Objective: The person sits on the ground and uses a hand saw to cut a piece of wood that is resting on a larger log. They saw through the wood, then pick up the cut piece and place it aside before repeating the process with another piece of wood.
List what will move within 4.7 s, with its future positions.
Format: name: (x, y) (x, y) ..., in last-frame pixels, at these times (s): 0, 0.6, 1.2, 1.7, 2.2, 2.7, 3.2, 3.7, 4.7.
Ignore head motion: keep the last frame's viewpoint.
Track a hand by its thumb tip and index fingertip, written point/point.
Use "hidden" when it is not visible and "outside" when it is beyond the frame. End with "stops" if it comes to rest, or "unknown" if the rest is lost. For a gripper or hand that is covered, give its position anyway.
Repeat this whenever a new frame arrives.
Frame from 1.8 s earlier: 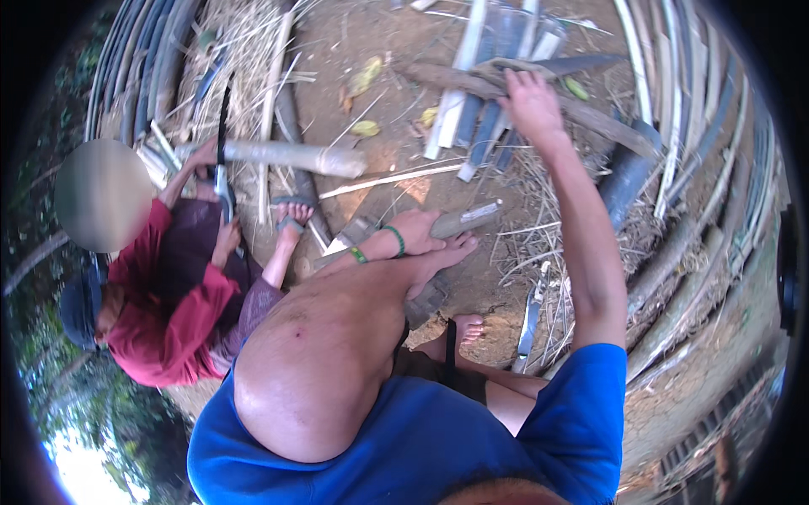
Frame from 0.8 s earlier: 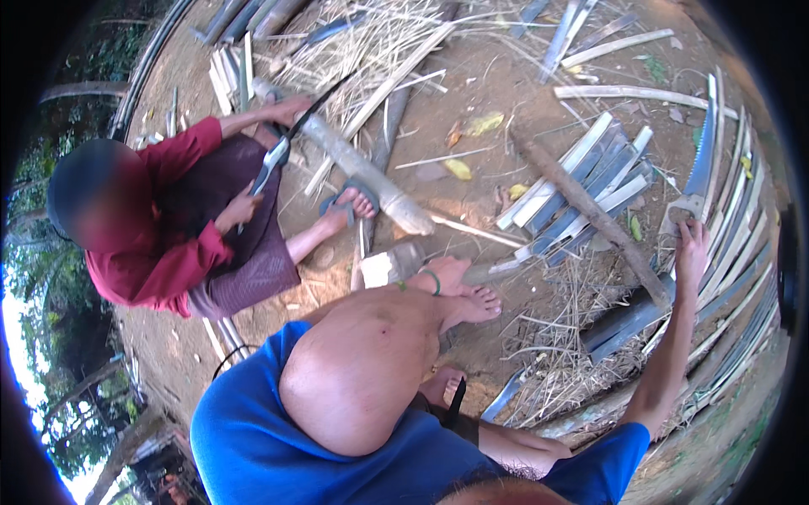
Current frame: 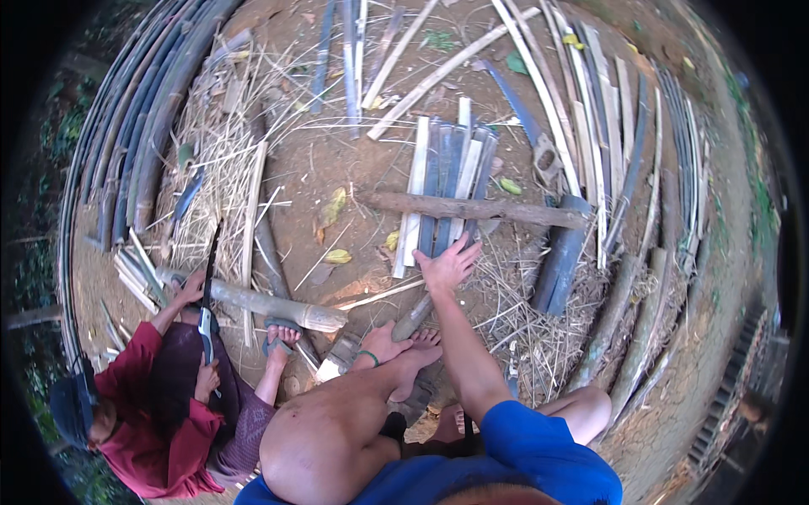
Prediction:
long brown branch with pointed end: (478, 210) (478, 210) (478, 210) (480, 193) (517, 195) (516, 265) (531, 255) (528, 258) (547, 264)
short grey wooden stick: (404, 328) (423, 311) (551, 319) (553, 336) (560, 352) (546, 335) (536, 324) (533, 323) (559, 363)
left hand: (413, 345)/(396, 328) (418, 328)/(404, 319) (491, 331)/(488, 306) (488, 215)/(486, 190) (564, 164)/(567, 166) (564, 226)/(563, 236) (545, 256)/(552, 259) (544, 263)/(550, 258) (555, 283)/(561, 270)
right hand: (419, 254)/(470, 233) (452, 258)/(476, 241) (598, 316)/(597, 310) (576, 334)/(587, 335) (587, 337)/(583, 324) (571, 302)/(556, 291) (553, 296)/(551, 288) (549, 301)/(546, 291) (566, 291)/(581, 287)

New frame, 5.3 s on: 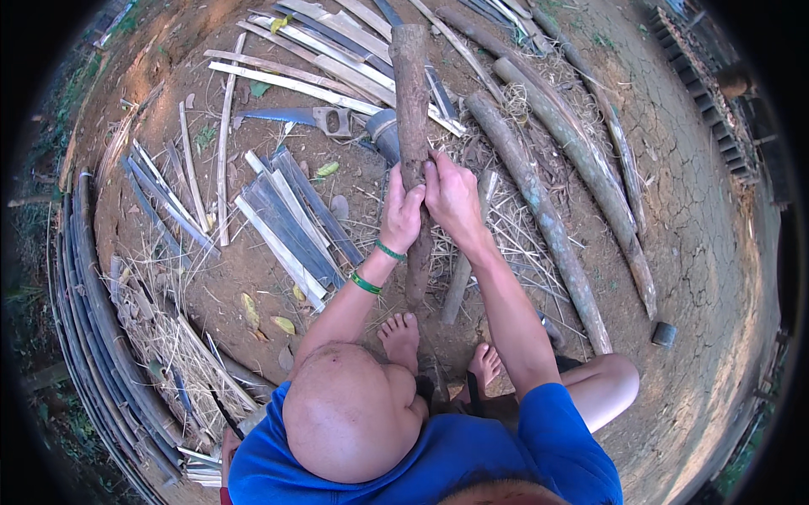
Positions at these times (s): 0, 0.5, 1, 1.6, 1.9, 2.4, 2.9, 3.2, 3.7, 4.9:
long brown branch with pointed end: (415, 164) (412, 171) (417, 174) (391, 165) (353, 174) (365, 196) (389, 189) (389, 205) (371, 200) (385, 193)
short grey wooden stick: (466, 250) (466, 250) (466, 250) (466, 250) (466, 250) (466, 250) (472, 244) (478, 223) (533, 189) (586, 225)
left hand: (417, 187)/(411, 160) (406, 181)/(419, 168) (408, 180)/(427, 181) (374, 167)/(400, 167) (331, 164)/(353, 158) (394, 203)/(373, 179) (402, 194)/(390, 175) (404, 210)/(397, 190) (378, 206)/(376, 184) (367, 218)/(362, 185)
right hand: (431, 164)/(429, 155) (416, 167)/(436, 136) (447, 143)/(452, 141) (437, 183)/(433, 186) (437, 239)/(446, 211) (438, 186)/(429, 161) (457, 251)/(480, 245) (466, 225)/(475, 222) (525, 189)/(534, 188) (614, 335)/(618, 325)

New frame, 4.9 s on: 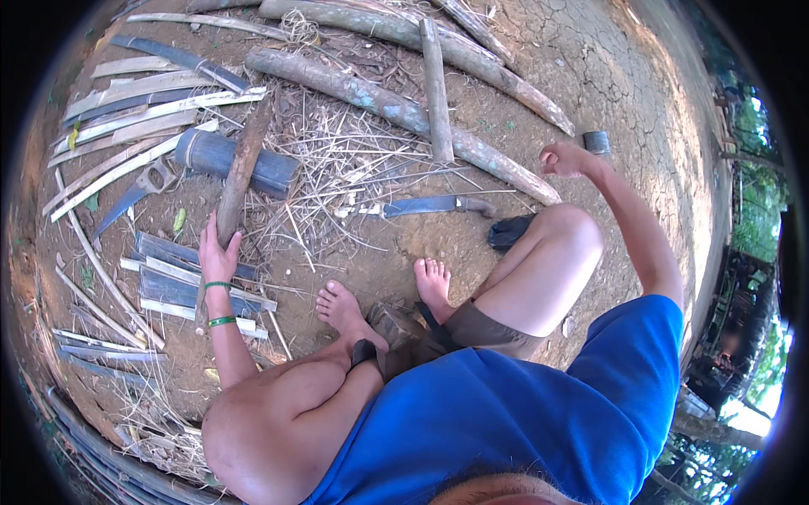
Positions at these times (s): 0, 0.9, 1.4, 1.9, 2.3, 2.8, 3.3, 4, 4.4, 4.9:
long brown branch with pointed end: (233, 202) (226, 219) stops
short grey wooden stick: (436, 88) (436, 88) (436, 88) (436, 88) (436, 88) (436, 88) (436, 88) (436, 88) (407, 50) (382, 58)
thin pale bamboo sliver: (278, 331) (278, 331) (278, 331) (278, 331) hidden hidden hidden hidden (265, 307) (230, 296)
left hand: (237, 233)/(213, 210) (248, 257)/(211, 241) (298, 416)/(271, 394) (331, 311)/(332, 305) (363, 269)/(365, 265) (332, 265)/(332, 259) (277, 305)/(275, 299) (297, 363)/(294, 358) (278, 321)/(272, 318) (235, 295)/(219, 296)
right hand: (542, 172)/(541, 161) (545, 191)/(541, 195) (527, 108)/(526, 109) (553, 269)/(568, 263) (432, 378)/(453, 384) (493, 281)/(533, 278) (588, 235)/(593, 234) (439, 107)/(470, 113) (422, 99)/(443, 83) (405, 90)/(413, 63)

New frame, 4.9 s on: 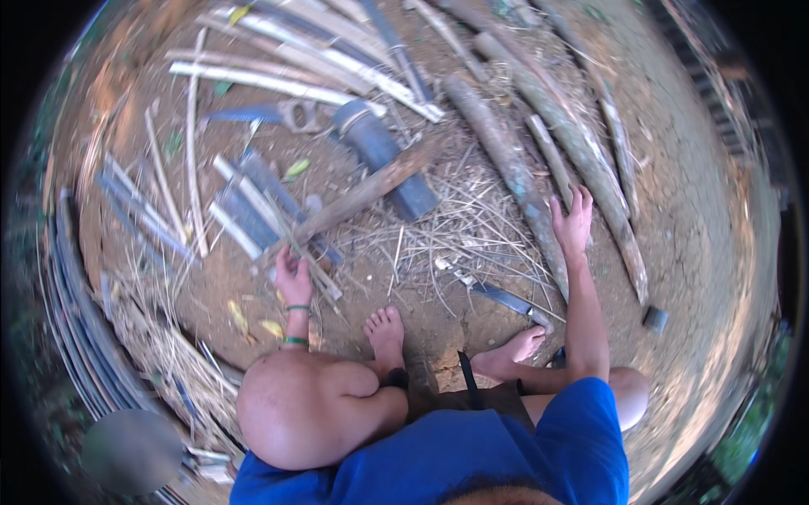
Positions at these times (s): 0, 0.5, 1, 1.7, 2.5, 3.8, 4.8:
hand saw: (263, 115) (263, 115) (270, 108) (238, 124) (455, 205) (455, 212) (426, 169)
long brown branch with pointed end: (351, 202) (351, 202) (329, 218) (339, 215) (358, 210) (347, 212) (357, 210)
thin pale bamboo sliver: (307, 261) (286, 248) stops
left hand: (305, 258)/(290, 247) (352, 332)/(315, 317) (377, 217)/(348, 188) (376, 211)/(352, 196) (419, 184)/(389, 173) (411, 172)/(377, 176) (422, 174)/(390, 180)
right hand: (552, 201)/(572, 184) (347, 195)/(343, 170) (306, 116)/(327, 87) (281, 115)/(281, 115) (487, 278)/(488, 292) (477, 275)/(484, 291) (457, 235)/(458, 249)

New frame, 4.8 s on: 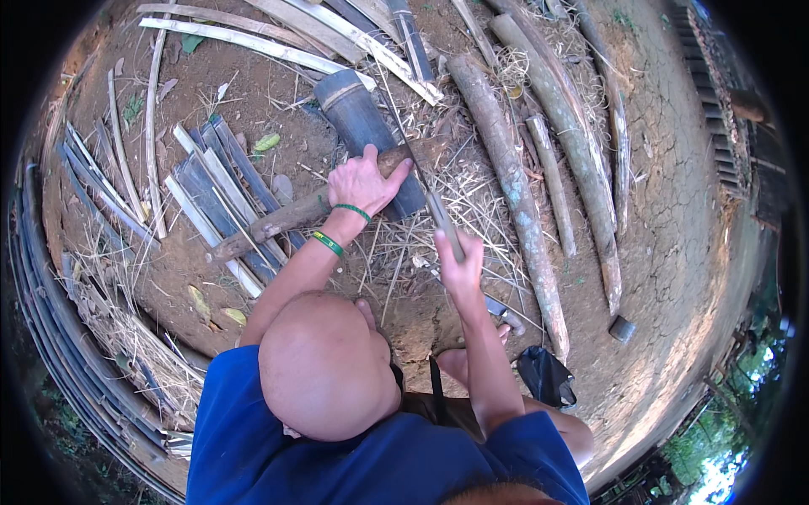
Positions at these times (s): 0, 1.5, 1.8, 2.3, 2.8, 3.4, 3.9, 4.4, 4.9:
hand saw: (416, 167) (412, 148) (449, 242) (434, 204) (420, 174) (440, 216) (433, 198) (420, 166) (420, 161)
long brown branch with pointed end: (329, 199) (324, 199) (319, 202) (322, 207) (322, 215) (323, 211) (334, 221) (329, 206) (332, 205)
left hand: (407, 165)/(368, 166) (407, 184)/(361, 171) (403, 181)/(359, 172) (409, 208)/(367, 189) (400, 187)/(358, 187) (402, 189)/(358, 183) (413, 216)/(370, 206) (407, 191)/(364, 184) (409, 189)/(365, 180)
right hand: (441, 241)/(439, 254) (460, 268)/(460, 281) (477, 311)/(471, 300) (465, 292)/(465, 312) (447, 244)/(450, 266) (465, 302)/(469, 317) (447, 268)/(453, 290) (441, 242)/(446, 263) (442, 231)/(444, 254)

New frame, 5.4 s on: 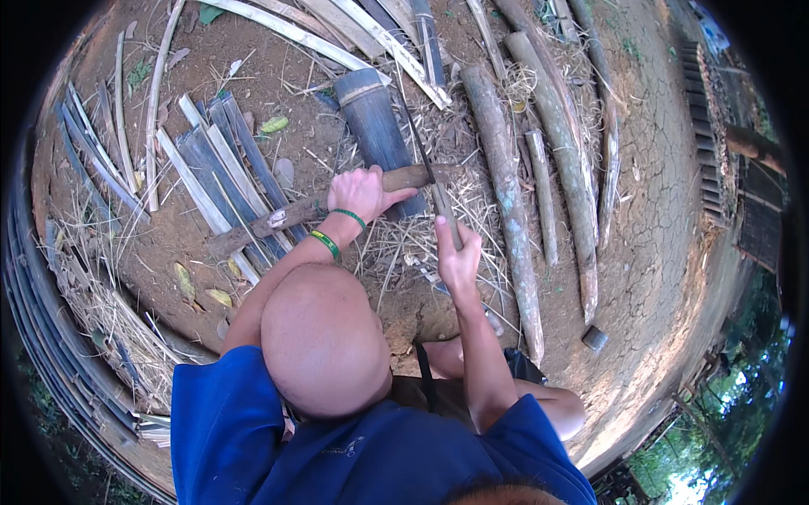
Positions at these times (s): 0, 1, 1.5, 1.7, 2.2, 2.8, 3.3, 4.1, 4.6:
hand saw: (423, 158) (428, 173) (438, 182) (422, 183) (428, 177) (450, 191) (423, 160) (422, 152) (429, 176)
left hand: (414, 194)/(371, 184) (415, 185)/(371, 180) (413, 178)/(368, 164) (400, 187)/(364, 172) (402, 184)/(359, 166) (402, 198)/(366, 182) (403, 201)/(364, 187) (405, 194)/(367, 182) (404, 195)/(367, 185)
right hand: (437, 218)/(438, 239) (448, 244)/(448, 263) (446, 249)/(447, 261) (432, 249)/(433, 261) (437, 254)/(433, 271) (471, 270)/(464, 297) (448, 226)/(446, 254) (441, 213)/(441, 238) (452, 244)/(450, 268)

